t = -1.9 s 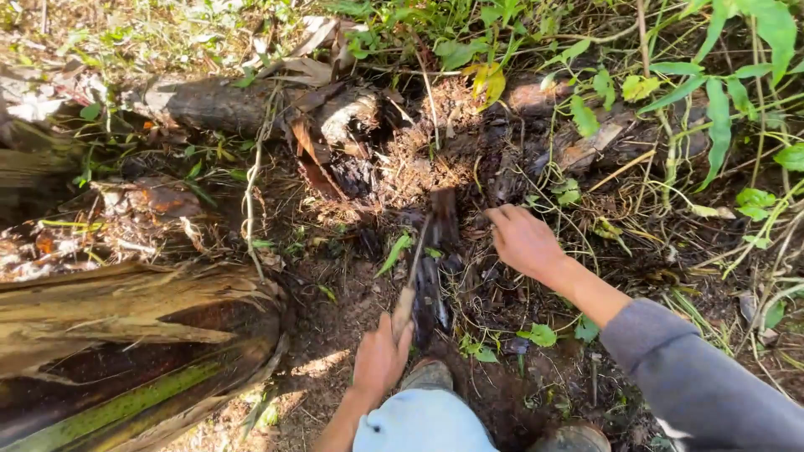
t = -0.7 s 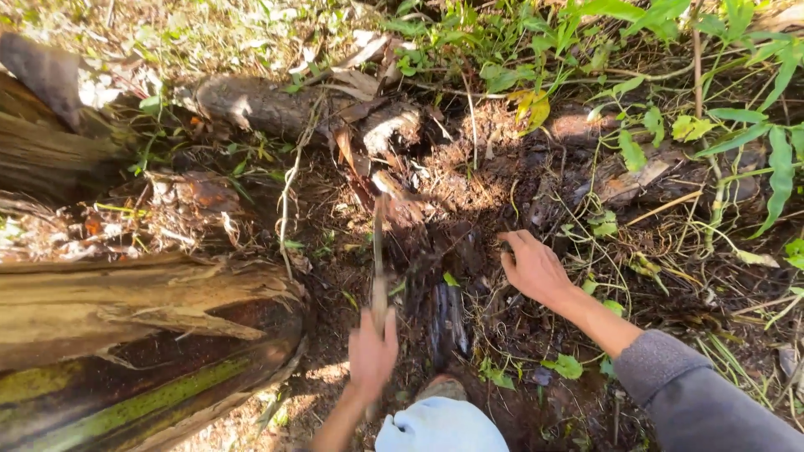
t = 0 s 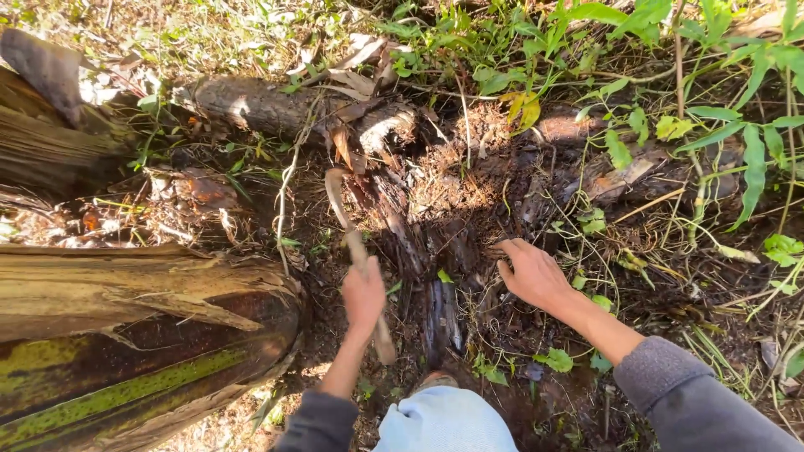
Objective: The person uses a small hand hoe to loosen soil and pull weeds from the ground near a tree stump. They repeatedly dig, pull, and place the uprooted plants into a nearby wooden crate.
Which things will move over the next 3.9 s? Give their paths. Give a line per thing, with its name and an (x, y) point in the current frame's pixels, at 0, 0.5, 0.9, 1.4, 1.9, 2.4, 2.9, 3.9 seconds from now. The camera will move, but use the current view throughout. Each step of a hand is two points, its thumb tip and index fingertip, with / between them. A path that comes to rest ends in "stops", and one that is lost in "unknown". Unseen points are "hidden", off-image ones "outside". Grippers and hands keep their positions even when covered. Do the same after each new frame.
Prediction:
sickle with wooden handle: (357, 249) (355, 239) (369, 338) (396, 344) (360, 267) (393, 327) (414, 307) (396, 343)
left hand: (375, 257)/(380, 270) (366, 259)/(349, 226) (373, 374)/(355, 375) (395, 382)/(387, 367) (372, 284)/(357, 288) (387, 360)/(386, 356) (411, 340)/(401, 327) (404, 370)/(382, 369)
right hand: (501, 265)/(497, 252) (502, 260)/(494, 249) (489, 278)/(480, 231) (503, 292)/(493, 267) (498, 283)/(491, 262) (484, 277)/(478, 264) (516, 275)/(508, 262) (514, 342)/(521, 320)

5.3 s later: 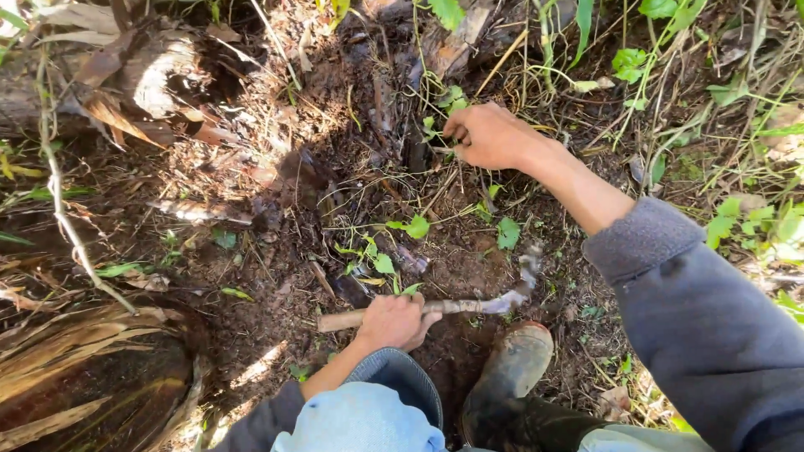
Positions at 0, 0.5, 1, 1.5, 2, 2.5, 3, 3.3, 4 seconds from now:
sickle with wooden handle: (433, 308) (363, 318) (344, 293) (372, 295) (331, 311) (320, 322) (232, 270) (260, 272) (276, 293)
left hand: (440, 312)/(414, 315) (370, 320)/(343, 336) (351, 293)/(334, 318) (382, 288)/(362, 313) (343, 304)/(317, 337) (305, 339)/(302, 374) (257, 275)/(242, 285) (286, 285)/(276, 291) (295, 318)/(284, 307)
right hand: (461, 154)/(444, 137) (477, 120)/(470, 108) (481, 110)/(472, 98) (476, 115)/(469, 101) (462, 119)/(455, 108) (437, 151)/(445, 150) (401, 224)/(413, 197) (407, 206)/(419, 186) (386, 200)/(409, 175)

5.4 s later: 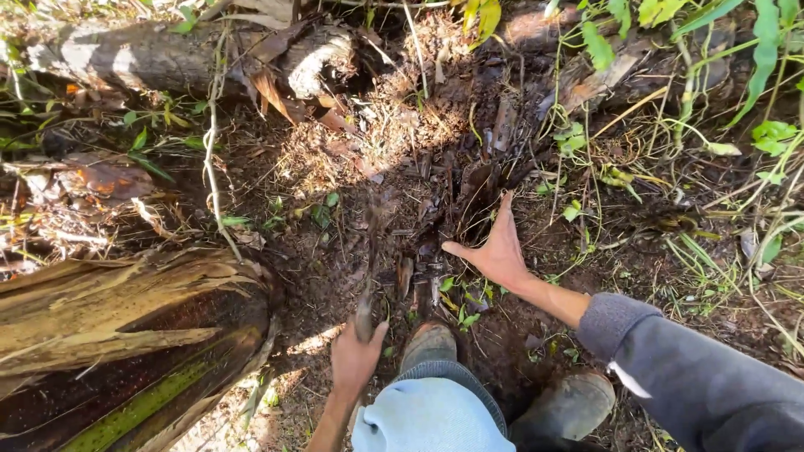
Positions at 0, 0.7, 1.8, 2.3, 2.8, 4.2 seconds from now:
sickle with wooden handle: (366, 308) (367, 264) (417, 297) (453, 269) (768, 303) outside
clump of dark rotten stalk and roots: (446, 245) (448, 241) (457, 216) (536, 159) outside hidden
left hand: (386, 326)/(374, 335) (400, 286)/(397, 290) (426, 309)/(420, 321) (461, 284)/(433, 272) (756, 330)/(702, 304) outside
right hand: (442, 246)/(511, 192) (459, 229)/(513, 194) (446, 243)/(501, 198) (531, 207)/(591, 172) outside outside

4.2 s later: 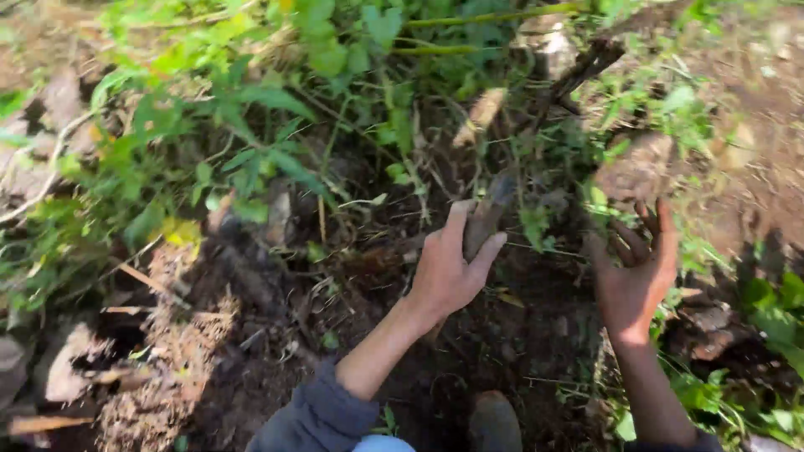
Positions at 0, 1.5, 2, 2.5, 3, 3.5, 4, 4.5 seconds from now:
sickle with wooden handle: (480, 229) (281, 311) (291, 347) (312, 252) (290, 285) (288, 286) (316, 226) (303, 389)
leafy green vine: (266, 151) (335, 142) (327, 155) (350, 131) (338, 152) (365, 139) (359, 144) (387, 140)
left hand: (501, 244)/(491, 212) (291, 313)/(308, 330) (301, 361)/(313, 380) (318, 252)/(335, 278) (302, 299)/(295, 315) (299, 304)/(307, 328) (328, 234)/(316, 255) (310, 406)/(311, 433)
right hand: (595, 239)/(662, 204) (364, 200)/(365, 182) (358, 192)/(360, 193) (378, 159)/(381, 163) (379, 179)/(390, 189) (389, 171)/(401, 168) (385, 171)/(399, 183) (406, 172)/(417, 189)

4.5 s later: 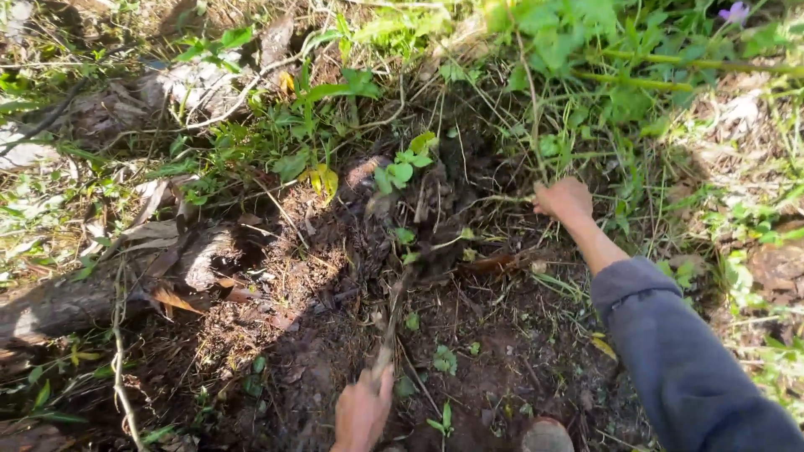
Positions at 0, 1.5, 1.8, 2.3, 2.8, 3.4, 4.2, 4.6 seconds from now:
sickle with wooden handle: (384, 352) (422, 286) (358, 400) (368, 212) (406, 299) (388, 415) (352, 447) (412, 300)
clump of rotten bark and soil: (432, 203) (449, 243) (404, 351) (378, 351) (378, 351) (378, 351) (400, 351) (427, 348)
leafy green vine: (538, 151) (505, 171) stops
left hand: (389, 369)/(379, 394) (445, 302)/(425, 315) (366, 426)/(350, 438) (383, 218)/(377, 234) (414, 314)/(397, 321) (393, 440)/(373, 422) outside/(354, 438) (420, 308)/(416, 286)
right hand: (535, 187)/(539, 207) (528, 225)/(535, 224) (492, 245)/(520, 244) (523, 259)/(533, 254) (542, 240)/(546, 258) (538, 243)/(546, 261) (530, 247)/(544, 262) (543, 244)/(552, 265)

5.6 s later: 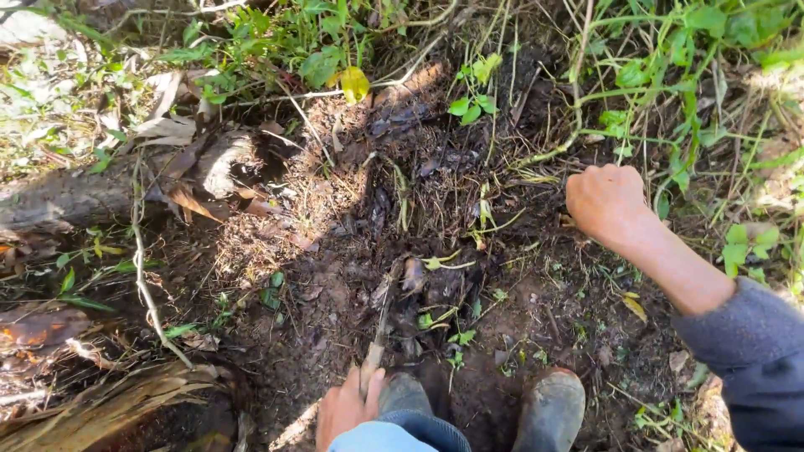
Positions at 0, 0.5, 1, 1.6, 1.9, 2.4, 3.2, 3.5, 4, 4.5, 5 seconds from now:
sickle with wooden handle: (373, 358) (352, 303) (362, 262) (340, 375) (323, 294) (311, 281) (329, 292) (367, 323) (382, 329) (393, 360) (532, 349)
clump of rotten bark and soil: (415, 301) (408, 287) (408, 287) (408, 287) (408, 287) (408, 287) (408, 287) (411, 295) (429, 299) (437, 292) (610, 318)
left hand: (380, 371)/(356, 370) (358, 314)/(351, 314) (368, 273)/(356, 285) (343, 385)/(338, 397) (336, 306)/(335, 325) (318, 293)/(309, 299) (335, 316)/(321, 305) (364, 342)/(358, 327) (379, 354)/(364, 328) (400, 379)/(391, 367) (530, 378)/(517, 356)
right hand: (586, 185)/(597, 216) (597, 191)/(604, 217) (591, 190)/(598, 219) (576, 188)/(585, 221) (504, 219)/(517, 216) (443, 286)/(453, 240) (415, 286)/(484, 275) (418, 274)/(479, 264) (414, 275)/(479, 269) (435, 304)/(456, 285) (704, 358)/(659, 347)

